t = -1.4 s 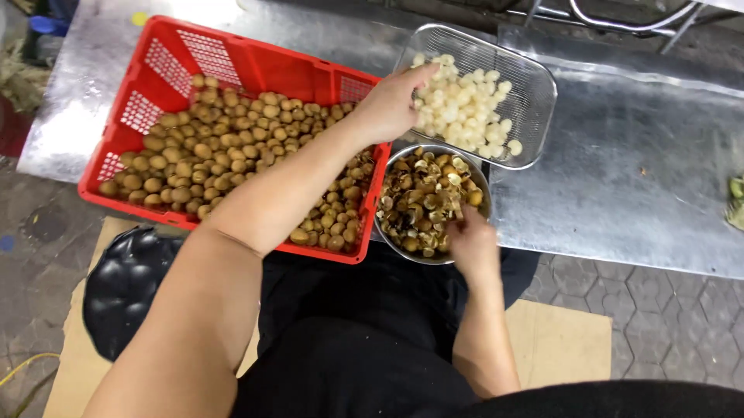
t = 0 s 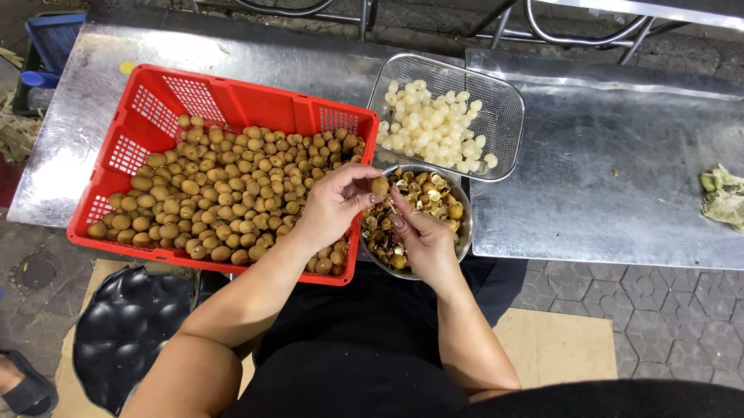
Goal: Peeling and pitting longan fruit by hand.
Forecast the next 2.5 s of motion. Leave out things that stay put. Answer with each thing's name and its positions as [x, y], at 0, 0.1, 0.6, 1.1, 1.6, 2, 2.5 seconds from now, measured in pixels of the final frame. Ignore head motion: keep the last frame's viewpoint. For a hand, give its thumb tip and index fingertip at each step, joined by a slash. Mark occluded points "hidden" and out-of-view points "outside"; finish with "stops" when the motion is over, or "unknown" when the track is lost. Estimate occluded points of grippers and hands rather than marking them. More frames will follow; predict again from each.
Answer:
longan fruit: [379, 186] [379, 188] [393, 190] [398, 204] [398, 205] [392, 197] [397, 213]
thin metal pitting tool: [393, 210] [393, 212] [402, 250] [434, 212] [425, 212] [418, 211] hidden
left hand: [377, 200]/[382, 177] [381, 203]/[385, 176] [393, 197]/[393, 177] [388, 208]/[399, 190] [394, 208]/[402, 198] [382, 196]/[396, 184] [388, 220]/[405, 206]
right hand: [391, 220]/[392, 191] [391, 221]/[392, 191] [408, 214]/[408, 193] [432, 211]/[437, 190] [407, 222]/[408, 199] [413, 223]/[415, 195] [421, 217]/[421, 195]

